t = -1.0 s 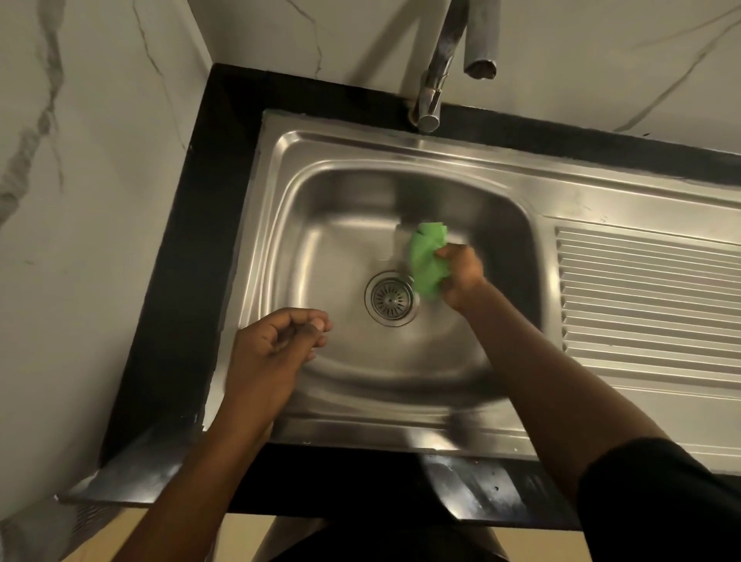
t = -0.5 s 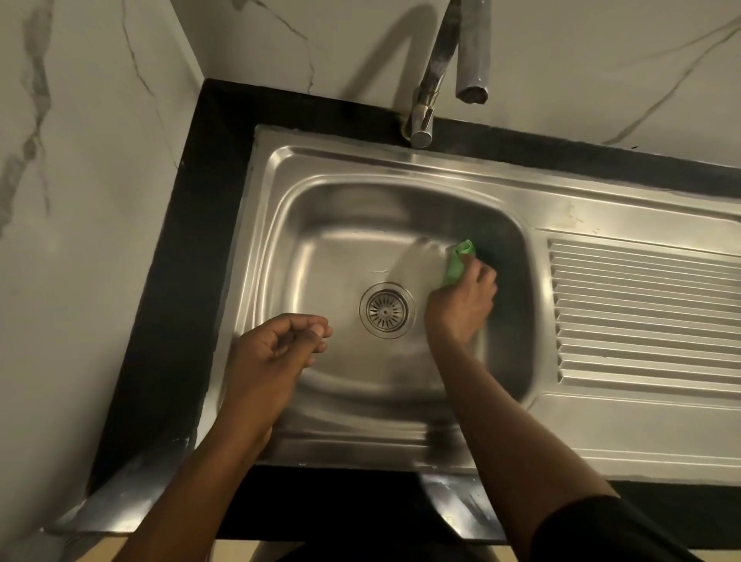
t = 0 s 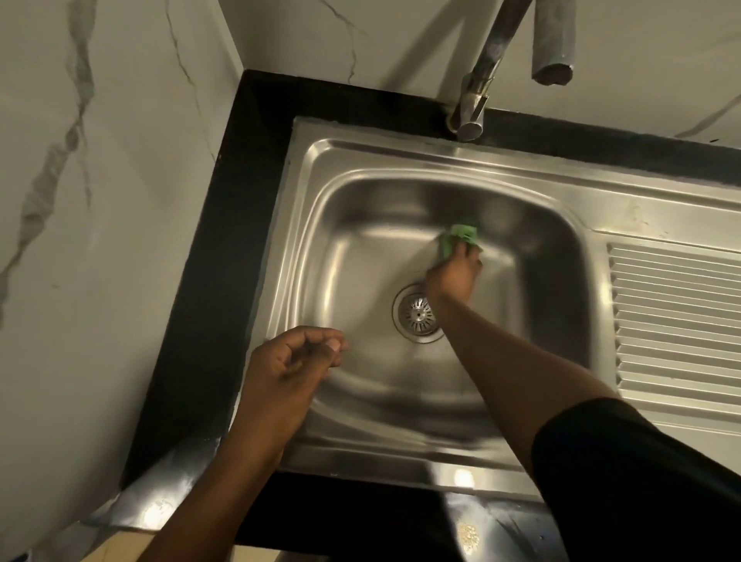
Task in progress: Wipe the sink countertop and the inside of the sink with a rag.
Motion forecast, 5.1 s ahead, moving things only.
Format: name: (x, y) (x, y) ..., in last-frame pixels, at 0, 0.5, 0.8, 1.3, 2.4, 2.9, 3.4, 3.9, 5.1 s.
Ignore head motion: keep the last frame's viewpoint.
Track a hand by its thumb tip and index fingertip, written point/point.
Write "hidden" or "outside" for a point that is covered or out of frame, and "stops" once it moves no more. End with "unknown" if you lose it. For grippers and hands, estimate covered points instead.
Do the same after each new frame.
green rag: (460, 242) (340, 301) (399, 378) (473, 325) (451, 376) (409, 368) (590, 395) outside outside
left hand: (332, 342)/(342, 332) (344, 346)/(352, 340) (347, 346)/(357, 340) (346, 344)/(358, 340) (379, 347)/(393, 341) (376, 343)/(389, 338) (493, 367)/(509, 367) outside outside
right hand: (446, 273)/(456, 247) (373, 318)/(350, 312) (418, 390)/(411, 394) (477, 317)/(463, 323) (449, 382)/(463, 377) (421, 382)/(397, 361) (633, 394)/(569, 369) outside outside

